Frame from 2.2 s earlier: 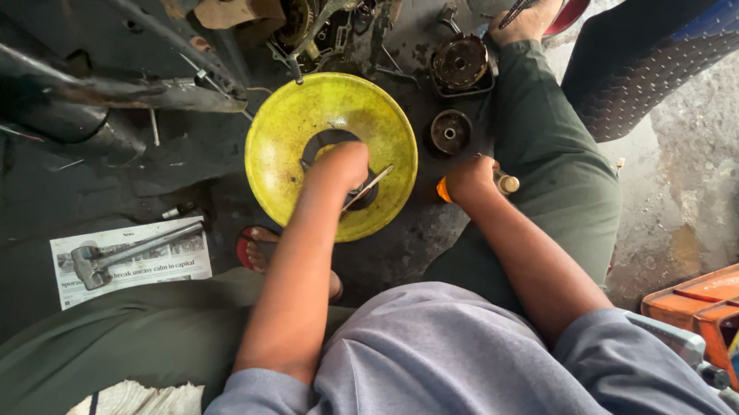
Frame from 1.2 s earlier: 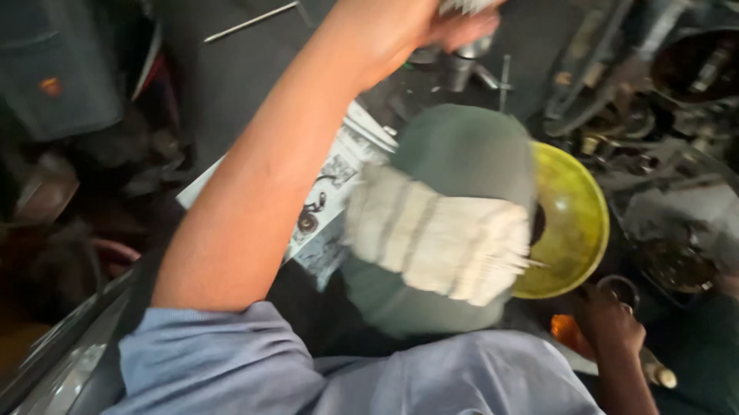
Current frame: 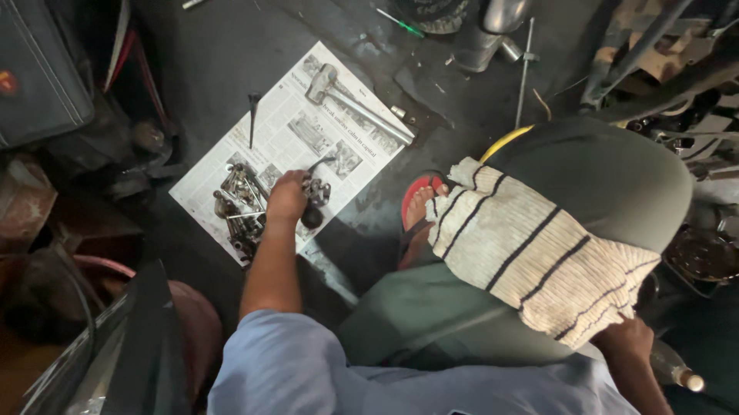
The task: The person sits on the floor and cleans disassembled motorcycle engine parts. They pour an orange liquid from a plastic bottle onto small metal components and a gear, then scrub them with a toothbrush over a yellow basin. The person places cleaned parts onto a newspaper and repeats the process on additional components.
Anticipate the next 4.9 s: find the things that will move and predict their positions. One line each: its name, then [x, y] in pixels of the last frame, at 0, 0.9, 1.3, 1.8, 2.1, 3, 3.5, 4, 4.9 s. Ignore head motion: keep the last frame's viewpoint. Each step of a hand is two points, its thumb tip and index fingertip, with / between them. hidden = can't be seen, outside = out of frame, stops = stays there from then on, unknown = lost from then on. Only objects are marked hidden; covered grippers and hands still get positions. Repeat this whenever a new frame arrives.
plastic bottle of orange liquid: [654, 357] [639, 347] stops
round metal gear: [536, 243] [536, 243] [536, 243] [536, 243] [523, 228] [539, 194] [536, 178] [537, 178] [553, 183]
red and white toothbrush: [541, 254] [541, 254] [541, 254] [541, 254] [541, 254] [541, 254] [557, 227] [574, 208] [592, 232]
left hand: [305, 189]/[308, 169] [163, 44]/[164, 49] [559, 138]/[538, 130] [504, 248]/[508, 228] [500, 219]/[499, 204] [533, 163]/[544, 171] [524, 144]/[537, 151] [524, 143]/[537, 150] [528, 142]/[557, 151]
right hand: [584, 320]/[601, 307] [595, 310]/[592, 290] [594, 311]/[594, 292] [528, 249]/[541, 237] [510, 234]/[523, 230] [530, 250]/[532, 228] [541, 251]/[538, 222] [546, 244]/[558, 212] [544, 263]/[559, 232]

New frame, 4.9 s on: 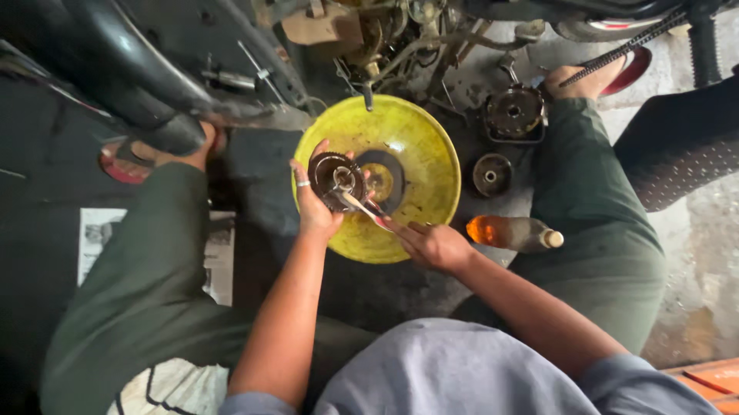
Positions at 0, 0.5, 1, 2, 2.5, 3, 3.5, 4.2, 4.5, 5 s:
round metal gear: [337, 181] [345, 178] [313, 171] [365, 213] [364, 212] [340, 187] [320, 177] [352, 192] [364, 196] [319, 176]
red and white toothbrush: [372, 214] [349, 208] [404, 203] [379, 198] [396, 185] [425, 184] [402, 185] [376, 175] [403, 177] [416, 181]
left hand: [292, 164]/[331, 142] [287, 161]/[327, 140] [263, 163]/[295, 135] [331, 165]/[383, 178] [341, 167]/[382, 180] [298, 159]/[339, 148] [261, 163]/[309, 140] [290, 161]/[354, 153] [312, 162]/[366, 160] [259, 161]/[306, 141]
right hand: [394, 238]/[375, 213] [387, 234]/[368, 213] [414, 231]/[414, 213] [415, 194]/[397, 185] [412, 195]/[397, 184] [436, 199]/[420, 179] [407, 214]/[406, 201] [410, 195]/[394, 180] [413, 191]/[396, 173] [427, 199]/[419, 182]

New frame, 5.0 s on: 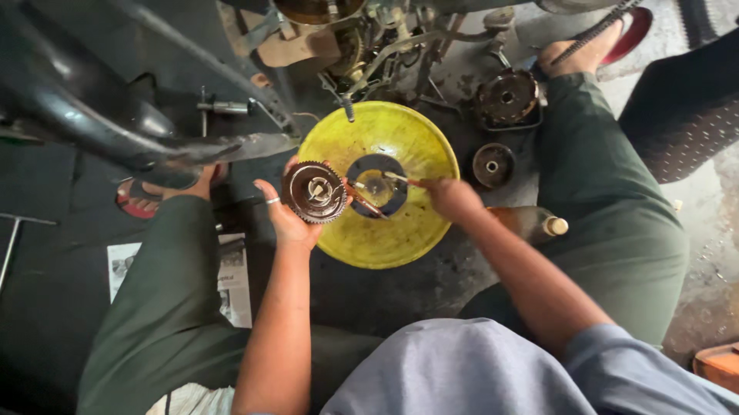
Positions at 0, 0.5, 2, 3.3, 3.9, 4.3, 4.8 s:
round metal gear: [314, 191] [334, 198] [311, 187] [314, 191] [319, 194] [333, 202] [327, 197]
red and white toothbrush: [412, 182] [388, 195] [415, 184] [392, 189] [372, 183] [345, 206] [344, 206]
left hand: [254, 185]/[298, 158] [280, 183]/[326, 165] [249, 187]/[290, 152] [259, 187]/[299, 152] [300, 182]/[307, 159] [304, 172]/[314, 160] [342, 186]/[317, 159]
right hand: [429, 198]/[419, 182] [402, 199]/[397, 190] [428, 192]/[420, 183] [414, 197]/[406, 188] [393, 215]/[383, 184] [367, 241]/[358, 215] [363, 240]/[354, 214]

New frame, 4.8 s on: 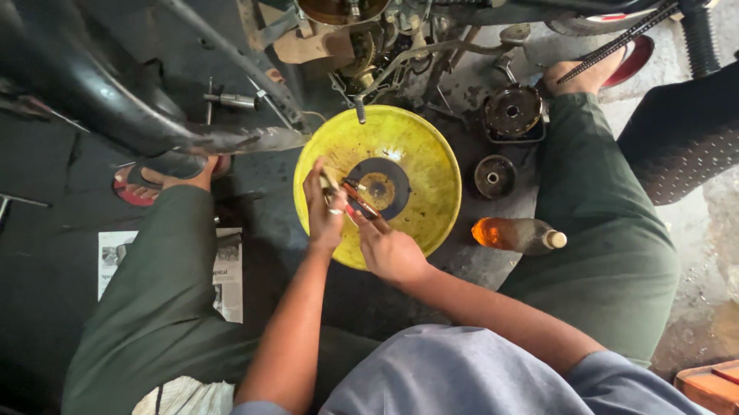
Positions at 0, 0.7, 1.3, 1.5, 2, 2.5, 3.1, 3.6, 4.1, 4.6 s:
round metal gear: [331, 197] [331, 190] [329, 200] [329, 202] [328, 199] [315, 199] [337, 188] [348, 187] [340, 186] [336, 186]
red and white toothbrush: [348, 206] [410, 203] [343, 212] [341, 217] [348, 205] [343, 217] [405, 197] [411, 182] [347, 222] [405, 209]
left hand: [347, 187]/[324, 158] [321, 178]/[321, 154] [302, 184]/[314, 166] [306, 193]/[317, 177] [306, 188]/[315, 170] [297, 189]/[303, 172] [321, 179]/[325, 170] [312, 175]/[348, 171] [306, 174]/[337, 165] [304, 173]/[332, 165]
right hand: [364, 242]/[357, 215] [414, 221]/[410, 205] [362, 238]/[353, 213] [360, 238]/[351, 214] [363, 234]/[354, 206] [361, 241]/[350, 215] [411, 226]/[411, 198] [420, 211]/[413, 186] [367, 242]/[356, 213] [415, 231]/[412, 208]

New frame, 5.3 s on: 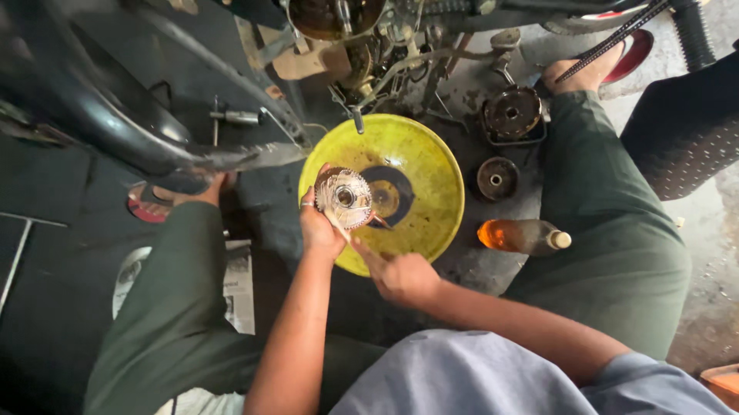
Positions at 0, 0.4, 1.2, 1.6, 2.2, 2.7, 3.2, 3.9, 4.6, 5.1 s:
round metal gear: [344, 197] [333, 195] [329, 196] [340, 194] [341, 197] [343, 199] [349, 200] [337, 198] [314, 194] [315, 195]
red and white toothbrush: [349, 239] [349, 236] [364, 225] [411, 208] [360, 218] [366, 197] [350, 218] [365, 201] [338, 238] [360, 227]
left hand: [314, 189]/[332, 169] [303, 188]/[317, 169] [297, 193]/[300, 172] [308, 191]/[313, 169] [306, 189]/[319, 169] [311, 189]/[326, 167] [319, 192]/[335, 174] [299, 189]/[316, 170] [276, 195]/[291, 172] [284, 195]/[296, 172]
right hand: [373, 256]/[357, 226] [371, 259]/[356, 234] [381, 257]/[371, 224] [415, 232]/[413, 205] [386, 247]/[380, 219] [371, 236]/[365, 200] [369, 242]/[363, 206] [378, 240]/[373, 207] [365, 276]/[349, 242] [377, 257]/[363, 222]

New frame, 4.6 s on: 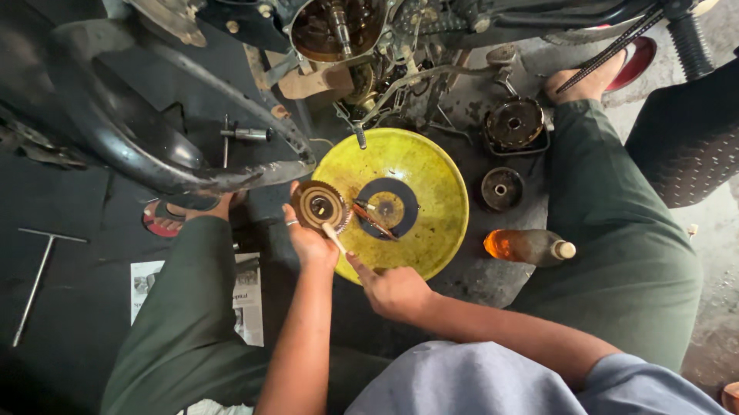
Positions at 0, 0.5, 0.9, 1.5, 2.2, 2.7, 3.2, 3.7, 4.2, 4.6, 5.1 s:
plastic bottle of orange liquid: [528, 247] [528, 247] [528, 247] [528, 247] [496, 244] [714, 167] [694, 242] [700, 232] [710, 222] [730, 228] [735, 275]
round metal gear: [320, 207] [320, 208] [319, 207] [347, 216] [352, 217] [385, 191] [391, 190] [387, 192] [382, 193] [378, 193] [374, 194]
red and white toothbrush: [343, 250] [365, 239] [364, 232] [427, 216] [432, 218] stops
left hand: [283, 209]/[297, 186] [291, 209]/[302, 186] [289, 207]/[302, 184] [315, 205]/[331, 188] [323, 195]/[344, 180] [348, 176]/[373, 154] [354, 174]/[385, 152] [352, 178]/[382, 153] [346, 180]/[377, 154] [342, 183]/[372, 153] [340, 189]/[367, 154]
right hand: [370, 287]/[354, 254] [381, 269]/[368, 234] [381, 264]/[369, 229] [437, 227]/[454, 211] [534, 250]/[498, 213] [582, 204]/[632, 159] [601, 255]/[668, 208] [635, 246]/[727, 200] [644, 238]/[723, 199] [659, 243]/[738, 203] [641, 299]/[709, 234]

